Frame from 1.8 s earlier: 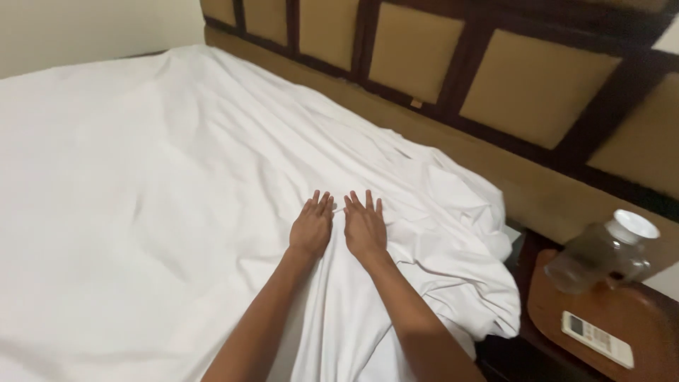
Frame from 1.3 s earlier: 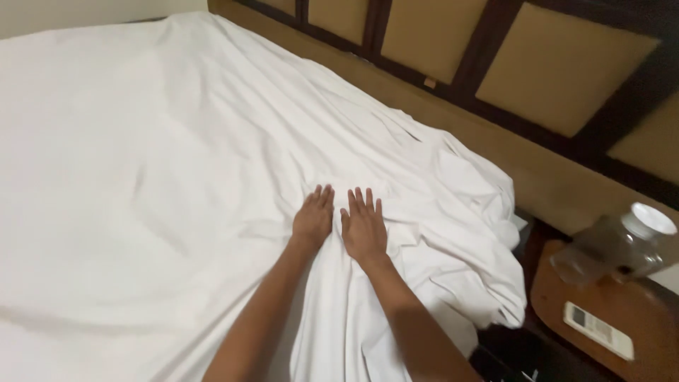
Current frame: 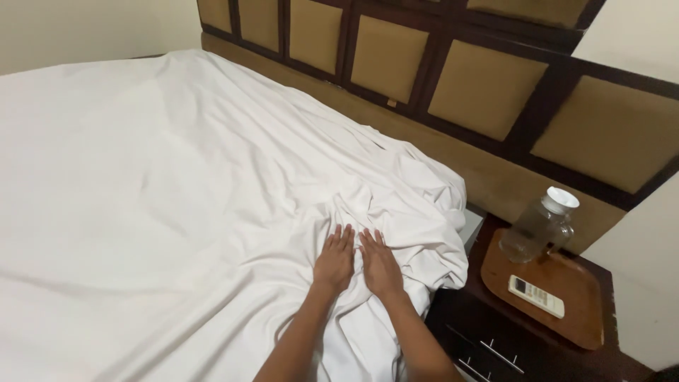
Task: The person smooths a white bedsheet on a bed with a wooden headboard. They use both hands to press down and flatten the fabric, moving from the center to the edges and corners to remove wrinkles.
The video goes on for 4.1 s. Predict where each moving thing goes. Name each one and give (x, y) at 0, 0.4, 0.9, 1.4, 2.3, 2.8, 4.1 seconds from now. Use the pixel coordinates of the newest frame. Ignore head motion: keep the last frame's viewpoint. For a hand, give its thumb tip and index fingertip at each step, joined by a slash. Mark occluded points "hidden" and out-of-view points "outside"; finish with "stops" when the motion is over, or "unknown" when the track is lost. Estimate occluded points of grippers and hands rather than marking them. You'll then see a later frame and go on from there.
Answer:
white bedsheet: (202, 212) (199, 219) (189, 233) (207, 218) (195, 218) (179, 229) (234, 199)
left hand: (353, 251)/(351, 231) (367, 270)/(364, 247) (379, 301)/(374, 274) (384, 262)/(381, 236) (359, 230)/(362, 211) (291, 235)/(294, 218) (381, 239)/(384, 222)
right hand: (361, 249)/(361, 234) (377, 269)/(377, 254) (390, 297)/(386, 278) (397, 268)/(403, 249) (388, 236)/(394, 218) (317, 238)/(321, 220) (401, 238)/(406, 224)

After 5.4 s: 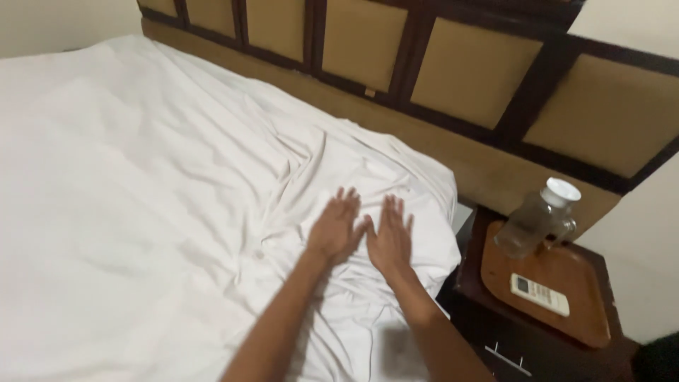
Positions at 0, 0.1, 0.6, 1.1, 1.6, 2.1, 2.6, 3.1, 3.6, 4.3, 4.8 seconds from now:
white bedsheet: (191, 212) (196, 205) (197, 209) (168, 211) (130, 236) (160, 214) (196, 199) (155, 220) (126, 235) (161, 204) (157, 218)
left hand: (365, 220)/(355, 196) (370, 229)/(362, 203) (363, 232)/(363, 215) (341, 236)/(346, 214) (236, 265)/(243, 238) (316, 214)/(307, 187) (374, 237)/(372, 216) (326, 231)/(330, 209) (233, 270)/(237, 244) (326, 231)/(320, 212) (315, 247)/(315, 222)
right hand: (365, 217)/(385, 196) (374, 224)/(395, 205) (379, 227)/(386, 210) (358, 232)/(365, 212) (254, 261)/(260, 239) (351, 209)/(370, 189) (392, 233)/(403, 216) (351, 228)/(358, 207) (254, 262)/(264, 237) (336, 232)/(352, 213) (334, 245)/(344, 223)

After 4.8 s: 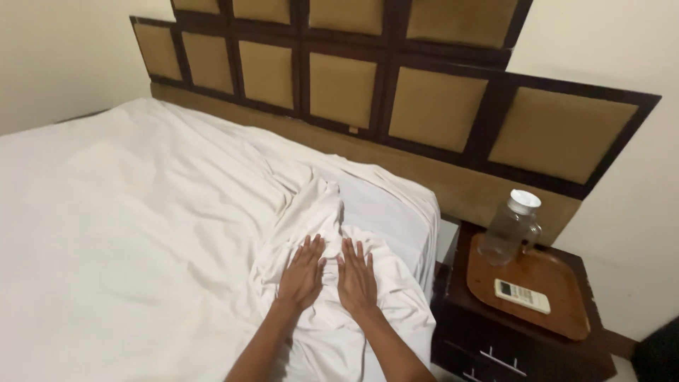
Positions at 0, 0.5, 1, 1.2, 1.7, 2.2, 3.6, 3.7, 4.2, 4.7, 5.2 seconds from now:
white bedsheet: (186, 244) (170, 266) (177, 266) (179, 266) (135, 270) outside (178, 207) (188, 195) (268, 154) (300, 171) (264, 188)
left hand: (323, 261)/(321, 239) (315, 303)/(315, 279) (315, 302)/(314, 277) (313, 302)/(314, 277) (324, 322)/(311, 287) (282, 258)/(262, 226) (308, 264)/(308, 242) (311, 261)/(311, 237) (400, 182)/(396, 167) (411, 185)/(410, 170) (416, 177)/(406, 162)
right hand: (340, 258)/(347, 238) (332, 303)/(336, 280) (331, 306)/(336, 283) (330, 311)/(334, 287) (326, 324)/(339, 292) (350, 236)/(372, 197) (330, 240)/(334, 223) (337, 232)/(340, 215) (434, 176)/(435, 165) (430, 188)/(433, 177) (437, 200)/(447, 188)

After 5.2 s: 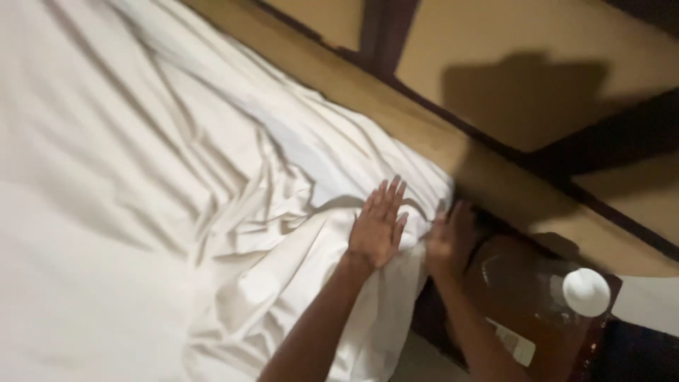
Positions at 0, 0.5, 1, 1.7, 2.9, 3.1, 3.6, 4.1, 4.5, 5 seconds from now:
white bedsheet: (175, 202) (163, 196) (175, 198) (232, 179) (217, 188) (220, 178) (225, 177) (208, 180) (192, 181) (212, 191)
left hand: (406, 218)/(400, 184) (311, 223)/(296, 187) (315, 216)/(313, 187) (407, 158)/(404, 135) (343, 178)/(343, 150) (345, 176)/(345, 149) (405, 157)/(400, 130) (399, 146)/(393, 118) (324, 183)/(309, 150) (342, 169)/(342, 143)
right hand: (438, 216)/(459, 202) (320, 216)/(336, 190) (334, 213)/(344, 187) (479, 187)/(497, 171) (378, 176)/(390, 149) (383, 177)/(390, 153) (433, 166)/(450, 142) (421, 153)/(438, 129) (359, 181)/(380, 151) (399, 167)/(404, 145)

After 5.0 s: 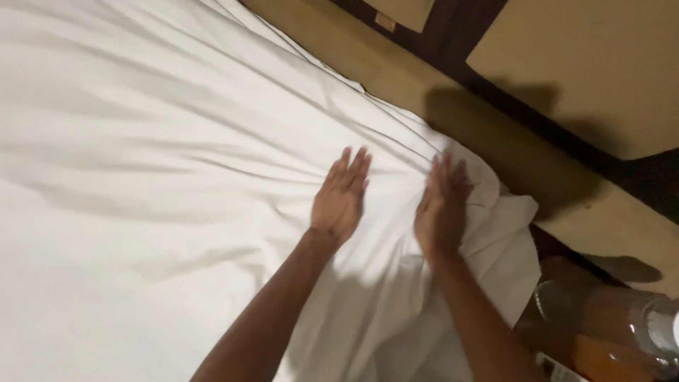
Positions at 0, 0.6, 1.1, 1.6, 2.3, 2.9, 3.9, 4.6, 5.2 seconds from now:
white bedsheet: (217, 196) (264, 184) (240, 183) (256, 205) (276, 200) (260, 204) (254, 193) (142, 248) (54, 358)
left hand: (364, 181)/(366, 154) (384, 172)/(388, 137) (396, 224)/(389, 186) (388, 212)/(388, 178) (460, 214)/(454, 181) (438, 207)/(429, 171) (443, 197)/(436, 164) (371, 294)/(364, 254) outside
right hand: (428, 184)/(436, 160) (466, 178)/(471, 146) (411, 224)/(434, 201) (421, 214)/(426, 195) (496, 200)/(508, 182) (493, 207)/(508, 182) (451, 203)/(461, 182) (405, 277)/(433, 247) outside

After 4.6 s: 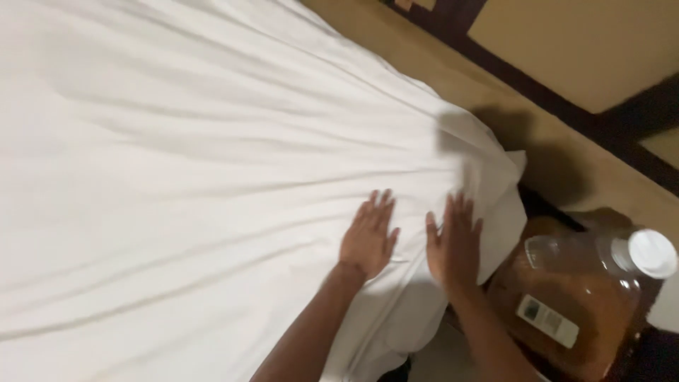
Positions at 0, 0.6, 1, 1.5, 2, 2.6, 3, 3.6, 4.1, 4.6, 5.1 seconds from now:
white bedsheet: (223, 180) (165, 249) (146, 375) (147, 361) outside outside outside outside outside outside outside
left hand: (399, 231)/(394, 199) (330, 372)/(327, 329) outside/(334, 367) outside outside outside outside outside outside outside outside
right hand: (428, 217)/(453, 195) (350, 364)/(375, 335) outside/(374, 379) outside outside outside outside outside outside outside outside

